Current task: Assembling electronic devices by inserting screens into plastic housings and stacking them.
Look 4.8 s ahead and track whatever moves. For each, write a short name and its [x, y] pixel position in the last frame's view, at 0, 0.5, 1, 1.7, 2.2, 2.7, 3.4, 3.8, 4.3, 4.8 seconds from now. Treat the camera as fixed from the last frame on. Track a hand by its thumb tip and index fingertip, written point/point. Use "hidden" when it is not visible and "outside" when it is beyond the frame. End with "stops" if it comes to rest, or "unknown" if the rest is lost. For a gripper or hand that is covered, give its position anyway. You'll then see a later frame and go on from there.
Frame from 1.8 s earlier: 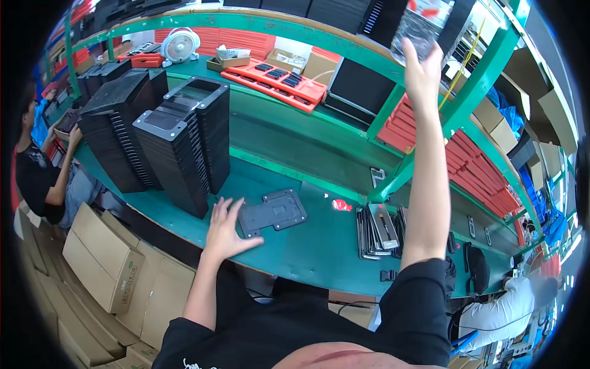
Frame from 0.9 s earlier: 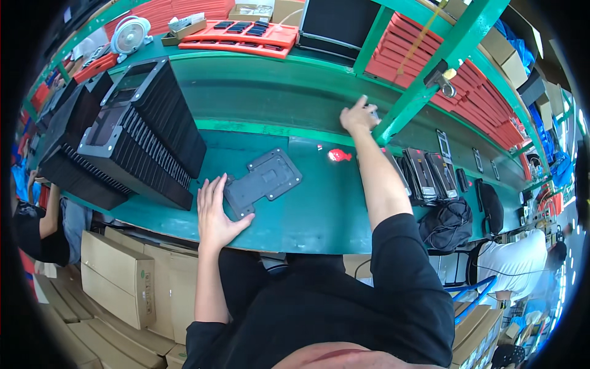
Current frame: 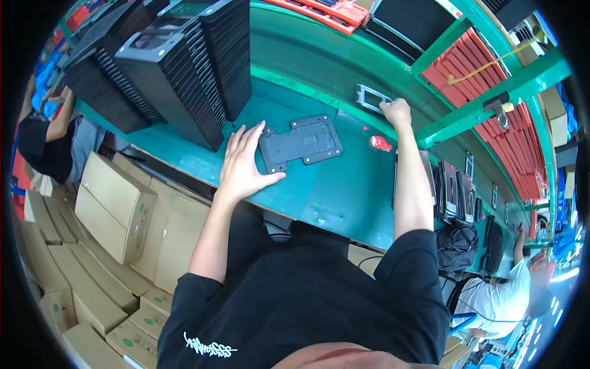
silver phone frame: [374, 100] [297, 143] [306, 142] [306, 142] [306, 142] [306, 142] [306, 142] [306, 142] hidden hidden
phone screen: [423, 177] [423, 177] [423, 176] [315, 197] [294, 185] [290, 167] [307, 133] [311, 136] [304, 139] [299, 141]
left hand: [278, 174]/[263, 121] [279, 175]/[271, 126] [273, 163]/[259, 123] [320, 230]/[307, 178] [287, 192]/[307, 172] [258, 166]/[294, 161] [299, 150]/[293, 106] [304, 151]/[300, 107] [297, 156]/[296, 112] [270, 159]/[270, 130]
right hand: [384, 105]/[389, 107] [313, 147]/[317, 142] [417, 180]/[426, 171] [317, 192]/[320, 172] [374, 137]/[375, 140] [308, 206]/[295, 199] [344, 117]/[335, 112] [332, 130]/[332, 121] [325, 141]/[331, 123] [327, 141]/[326, 124]

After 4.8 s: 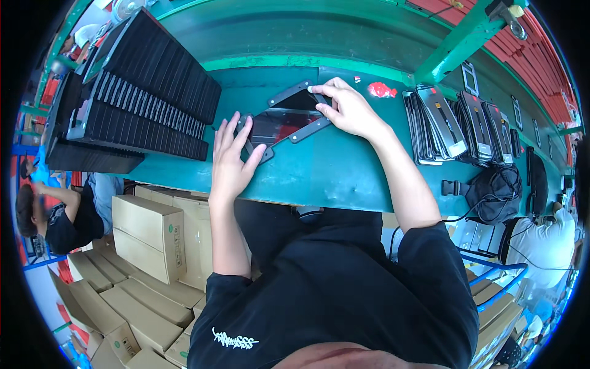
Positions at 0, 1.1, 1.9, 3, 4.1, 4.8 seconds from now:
dark gray plastic tray: [286, 123] [100, 66] [110, 65] [102, 65] [144, 58] [149, 71]
phone screen: [286, 119] [99, 64] [110, 62] hidden [142, 56] [149, 68]
stack of black trays with screens: [149, 95] [149, 95] [149, 95] [149, 95] [180, 107] [190, 106]
covered stack of black trays: [85, 155] [85, 155] [85, 155] [85, 155] [85, 155] [96, 134]
left hand: [262, 148]/[250, 119] [95, 94]/[46, 103] [106, 104]/[73, 107] [93, 109]/[73, 105] [205, 149]/[180, 151] [114, 148]/[102, 175]
right hand: [319, 107]/[311, 89] [325, 90]/[322, 85] [320, 99]/[318, 92] [318, 101]/[316, 95] [311, 113]/[308, 89] [240, 175]/[261, 98]

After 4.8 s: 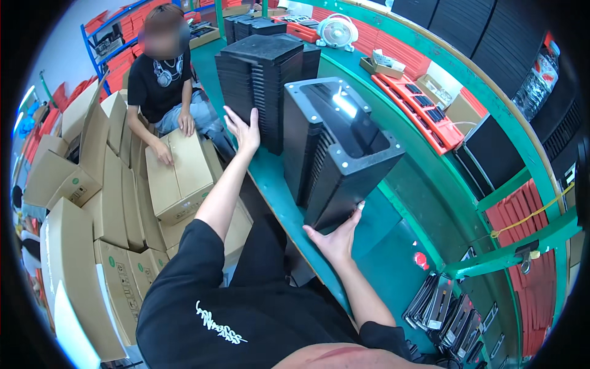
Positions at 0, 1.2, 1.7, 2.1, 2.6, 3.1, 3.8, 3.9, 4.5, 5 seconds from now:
dark gray plastic tray: [341, 122] [345, 141] [308, 98] [273, 66] [239, 44] [235, 36] stops
phone screen: [343, 120] [345, 135] [309, 95] [274, 63] [239, 43] [234, 34] stops
stack of black trays with screens: [334, 166] [320, 173] [302, 133] [278, 105] [243, 76] stops
covered stack of black trays: [260, 90] [257, 88] [249, 77] [240, 47] [228, 23] [228, 23] hidden hidden hidden hidden
left hand: [252, 110]/[223, 108] [219, 111]/[213, 109] [207, 123]/[227, 122] [208, 119]/[230, 117] [211, 124]/[227, 127] [229, 117]/[221, 123] outside outside outside outside
right hand: [305, 229]/[364, 205] [308, 238]/[363, 209] [297, 196]/[340, 164] [268, 165]/[315, 133] [234, 126]/[273, 103] [249, 129]/[265, 114] [258, 161]/[257, 159] stops

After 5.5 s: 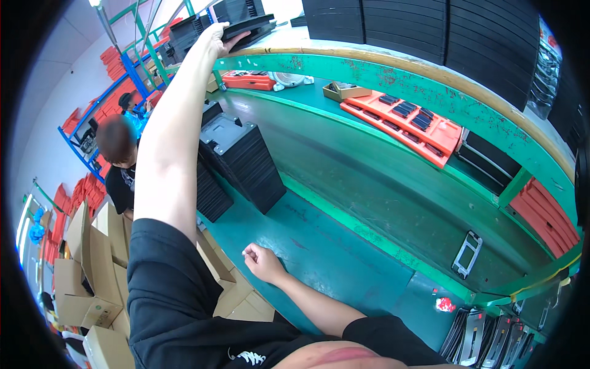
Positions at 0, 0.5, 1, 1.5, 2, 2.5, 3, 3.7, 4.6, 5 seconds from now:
black foam pads: [247, 28] [162, 90] [167, 126] stops
left hand: [229, 18]/[232, 24] [144, 91]/[153, 89] [152, 129]/[159, 126] [153, 131]/[159, 130] [153, 132]/[157, 131] [145, 120]/[137, 123] [183, 139]/[169, 123] [179, 142]/[163, 116] [156, 121]/[152, 142] [157, 123]/[152, 143]

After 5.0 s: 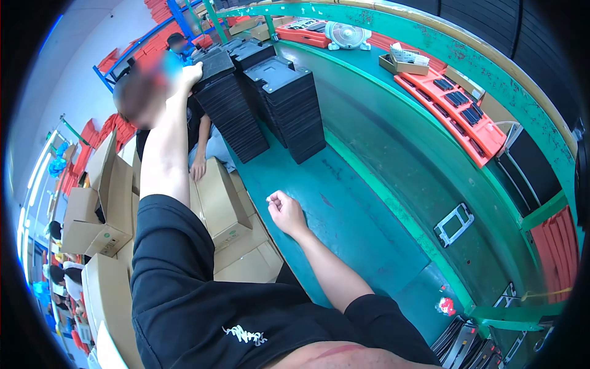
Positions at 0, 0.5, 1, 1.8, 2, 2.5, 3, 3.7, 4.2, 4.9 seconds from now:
stack of empty black trays: [289, 109] [289, 109] [289, 109] [289, 103] [292, 103] [364, 223] [392, 282] [392, 258] [394, 267] [365, 286]
stack of empty black trays: [249, 59] [249, 59] [249, 59] [249, 59] [249, 59] [249, 59] [261, 74] [303, 103] [320, 101] [311, 116]
left hand: [201, 61]/[192, 80] [196, 67]/[191, 80] [229, 50]/[205, 54] [238, 51]/[219, 58] [235, 50]/[219, 59] [227, 52]/[216, 42] [284, 112]/[291, 103] [315, 160]/[342, 148] [340, 163]/[352, 154] [300, 237]/[336, 203]
right hand: [270, 203]/[270, 200] [270, 202]/[270, 200] [270, 202]/[270, 200] [298, 149]/[334, 123] [295, 151]/[336, 121] [347, 275]/[381, 252] [344, 312]/[356, 303] [347, 300]/[376, 292] [353, 299]/[417, 311] [315, 299]/[377, 323]

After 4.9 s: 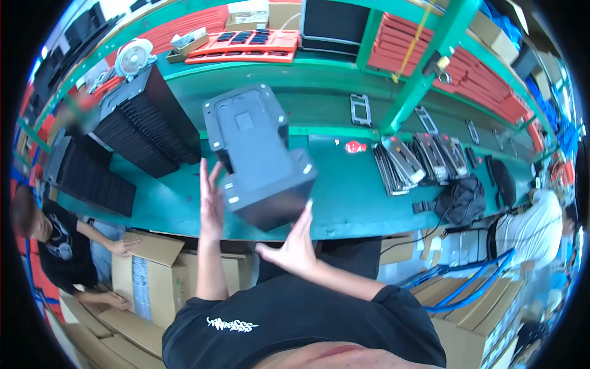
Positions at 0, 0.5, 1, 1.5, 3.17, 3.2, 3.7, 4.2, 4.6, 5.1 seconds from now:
stack of empty black trays: [258, 161] [225, 166] [224, 167] [259, 153] [275, 142] stops
silver phone frame: [249, 91] [249, 91] [258, 97] [234, 125] [261, 123] [261, 123] [261, 123] [261, 123] [261, 123] hidden
phone screen: [404, 159] [404, 159] [404, 159] [404, 159] [318, 206] [318, 206] [289, 164] [255, 110] [268, 117] [265, 127]
left hand: [199, 197]/[204, 161] [264, 224]/[222, 189] [223, 225]/[209, 192] [269, 198]/[219, 150] [317, 209]/[324, 188] [312, 206]/[326, 192] [269, 198]/[305, 169] [256, 135]/[236, 78] [275, 133]/[261, 71] [269, 145]/[250, 82]
right hand: [266, 239]/[319, 200] [280, 113]/[282, 114] [271, 98]/[278, 94] [281, 102]/[299, 93] [347, 148]/[347, 149] [348, 137]/[350, 138] [334, 227]/[301, 218] [336, 81]/[324, 68] [321, 91]/[302, 70] [313, 106]/[299, 76]

